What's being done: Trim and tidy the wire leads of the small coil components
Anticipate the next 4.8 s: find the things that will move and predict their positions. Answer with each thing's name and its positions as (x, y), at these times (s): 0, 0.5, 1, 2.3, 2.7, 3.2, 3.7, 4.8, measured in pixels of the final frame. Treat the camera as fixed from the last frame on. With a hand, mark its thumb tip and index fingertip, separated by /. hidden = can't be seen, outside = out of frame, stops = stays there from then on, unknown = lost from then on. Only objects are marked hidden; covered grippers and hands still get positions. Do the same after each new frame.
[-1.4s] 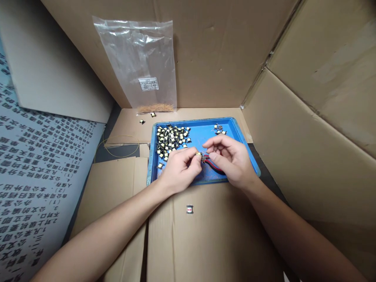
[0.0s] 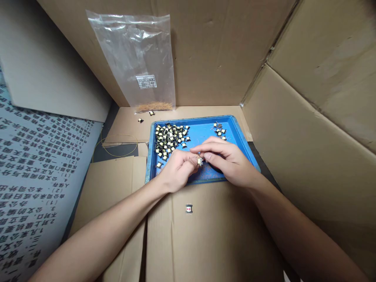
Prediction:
left hand: (200, 159)/(185, 173) (197, 160)/(185, 171) (199, 158)/(186, 172) (200, 153)/(189, 169) (199, 151)/(189, 168) (200, 151)/(190, 169) (201, 153)/(190, 170) (197, 152)/(186, 168)
right hand: (204, 154)/(191, 154) (202, 154)/(198, 154) (203, 156)/(205, 157) (206, 151)/(208, 156) (208, 154)/(205, 150) (204, 154)/(205, 159) (201, 156)/(205, 160) (203, 157)/(204, 155)

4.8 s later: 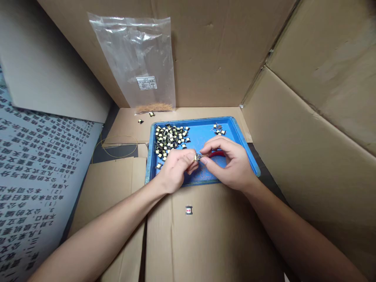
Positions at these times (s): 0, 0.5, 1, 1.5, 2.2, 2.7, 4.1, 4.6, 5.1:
right hand: (203, 158)/(204, 156) (207, 158)/(211, 160) (205, 161)/(211, 163) (206, 158)/(214, 157) (207, 163)/(212, 162) (198, 158)/(203, 158) (201, 158)/(203, 159) (203, 158)/(205, 162) (206, 156)/(208, 162)

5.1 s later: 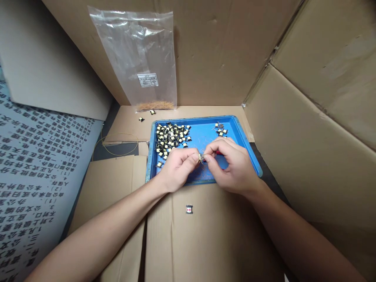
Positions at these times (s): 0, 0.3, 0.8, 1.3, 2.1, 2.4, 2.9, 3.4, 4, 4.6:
left hand: (202, 154)/(190, 171) (202, 154)/(190, 170) (204, 156)/(189, 169) (204, 160)/(190, 171) (204, 155)/(190, 170) (205, 156)/(191, 171) (205, 156)/(191, 171) (204, 157)/(190, 171) (203, 159)/(187, 173) (205, 162)/(191, 171)
right hand: (208, 155)/(209, 161) (207, 154)/(209, 158) (208, 155)/(207, 157) (209, 156)/(205, 158) (202, 159)/(205, 155) (202, 159)/(205, 157) (202, 160)/(205, 157) (202, 160)/(205, 158) (204, 162)/(200, 158) (207, 155)/(206, 160)

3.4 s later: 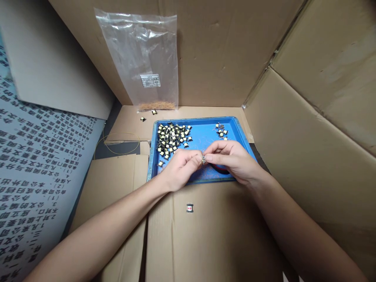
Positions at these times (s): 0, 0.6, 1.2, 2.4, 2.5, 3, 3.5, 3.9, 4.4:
right hand: (204, 159)/(206, 157) (206, 161)/(201, 157) (209, 154)/(207, 159) (208, 157)/(206, 159) (207, 157)/(204, 159) (205, 157)/(205, 160) (206, 158)/(205, 159) (206, 154)/(208, 159) (211, 154)/(210, 157)

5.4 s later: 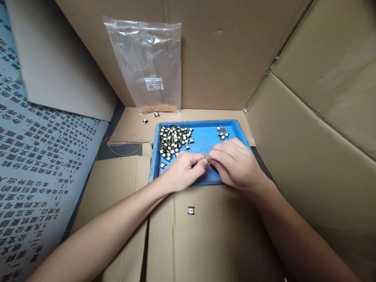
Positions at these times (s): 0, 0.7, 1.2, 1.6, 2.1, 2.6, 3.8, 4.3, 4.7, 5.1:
small yellow and black coil component: (208, 162) (207, 161) (207, 160) (207, 159) (207, 154) (206, 156) (208, 153) stops
left hand: (211, 162)/(194, 172) (209, 159)/(196, 175) (210, 159)/(197, 174) (209, 158)/(192, 170) (209, 153)/(201, 167) (207, 156)/(201, 173) (217, 161)/(215, 157) (211, 155)/(214, 161) (209, 152)/(216, 156) (211, 157)/(216, 154)
right hand: (212, 159)/(206, 161) (207, 161)/(210, 160) (208, 160)/(210, 160) (212, 155)/(212, 157) (218, 151)/(216, 152) (207, 156)/(208, 155) (215, 150)/(210, 150) (217, 152)/(213, 154) (229, 147)/(226, 149) (212, 157)/(213, 150)

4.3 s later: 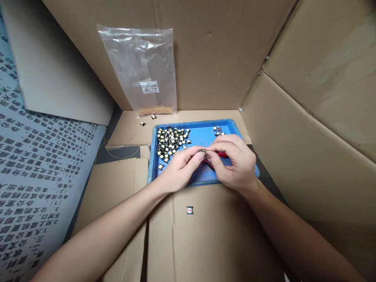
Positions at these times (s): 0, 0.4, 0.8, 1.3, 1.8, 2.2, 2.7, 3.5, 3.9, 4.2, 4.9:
small yellow and black coil component: (204, 154) (200, 151) (203, 152) (204, 153) (199, 154) (192, 153) (197, 153) (200, 150) (200, 153) (199, 152) (206, 152)
red-handled pliers: (214, 160) (214, 160) (214, 160) (214, 160) (214, 160) (211, 161) (211, 161) (221, 143) (222, 145) (217, 151) (224, 148)
left hand: (206, 155)/(210, 161) (204, 152)/(211, 155) (206, 156)/(212, 154) (206, 153)/(207, 164) (201, 149)/(203, 162) (193, 149)/(192, 163) (199, 150)/(209, 149) (208, 155)/(199, 148) (211, 160)/(196, 151) (209, 158)/(195, 152) (211, 160)/(208, 151)
right hand: (211, 151)/(207, 154) (222, 147)/(220, 148) (207, 156)/(207, 149) (211, 152)/(208, 155) (211, 150)/(208, 147) (211, 168)/(210, 157) (210, 165)/(212, 161) (221, 143)/(217, 141) (211, 146)/(213, 151) (210, 154)/(206, 153) (209, 151)/(203, 144)

